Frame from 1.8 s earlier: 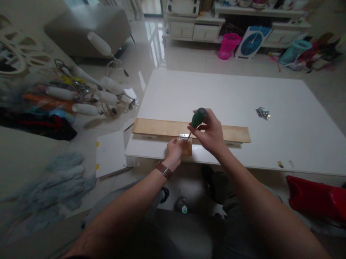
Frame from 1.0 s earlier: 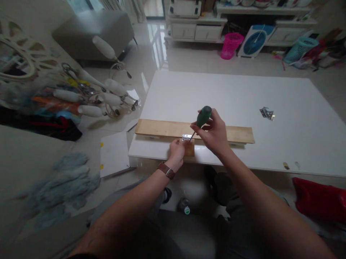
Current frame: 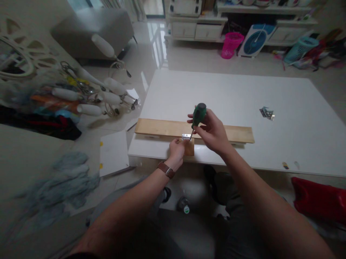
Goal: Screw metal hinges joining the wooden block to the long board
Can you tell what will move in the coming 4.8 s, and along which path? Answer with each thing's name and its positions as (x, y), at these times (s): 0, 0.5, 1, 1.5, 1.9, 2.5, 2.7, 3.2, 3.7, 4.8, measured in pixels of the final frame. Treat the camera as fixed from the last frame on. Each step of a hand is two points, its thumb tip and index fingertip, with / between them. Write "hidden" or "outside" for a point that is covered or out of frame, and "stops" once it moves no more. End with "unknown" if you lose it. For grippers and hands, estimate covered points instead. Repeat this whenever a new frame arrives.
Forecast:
right hand: (192, 128)/(192, 112) (192, 127)/(193, 112) (189, 126)/(196, 118) (191, 127)/(194, 113) (189, 126)/(196, 114) (192, 126)/(198, 116) (194, 128)/(195, 113) (192, 125)/(197, 114) stops

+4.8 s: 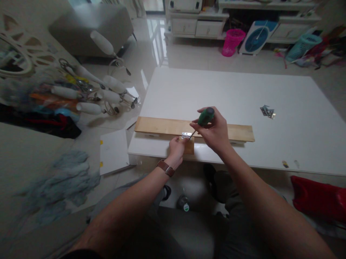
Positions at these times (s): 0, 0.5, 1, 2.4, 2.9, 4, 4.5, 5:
right hand: (190, 124)/(197, 113) (190, 126)/(195, 114) (195, 125)/(193, 108) (193, 120)/(204, 109) (191, 124)/(198, 111) (189, 126)/(195, 115) (191, 128)/(192, 113) (193, 128)/(192, 112)

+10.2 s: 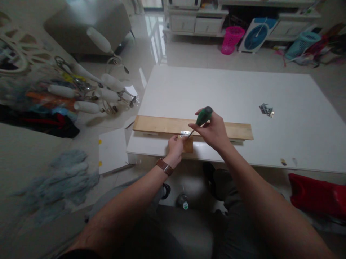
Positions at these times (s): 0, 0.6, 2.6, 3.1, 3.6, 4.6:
green-handled screwdriver: (201, 119) (199, 121) (237, 126) (231, 128) (226, 123) (223, 121)
right hand: (189, 125)/(195, 116) (189, 128)/(191, 115) (229, 130)/(231, 128) (225, 131)/(227, 131) (220, 125)/(222, 122) (215, 121)/(219, 117)

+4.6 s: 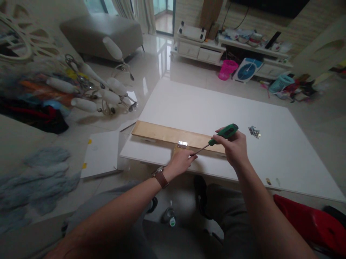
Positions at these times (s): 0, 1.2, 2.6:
green-handled screwdriver: (220, 137) (219, 140) (212, 130)
left hand: (197, 156)/(196, 161) (199, 162)/(196, 166) (193, 156)/(191, 152)
right hand: (212, 136)/(215, 133) (211, 139)/(215, 135) (202, 132)/(208, 132)

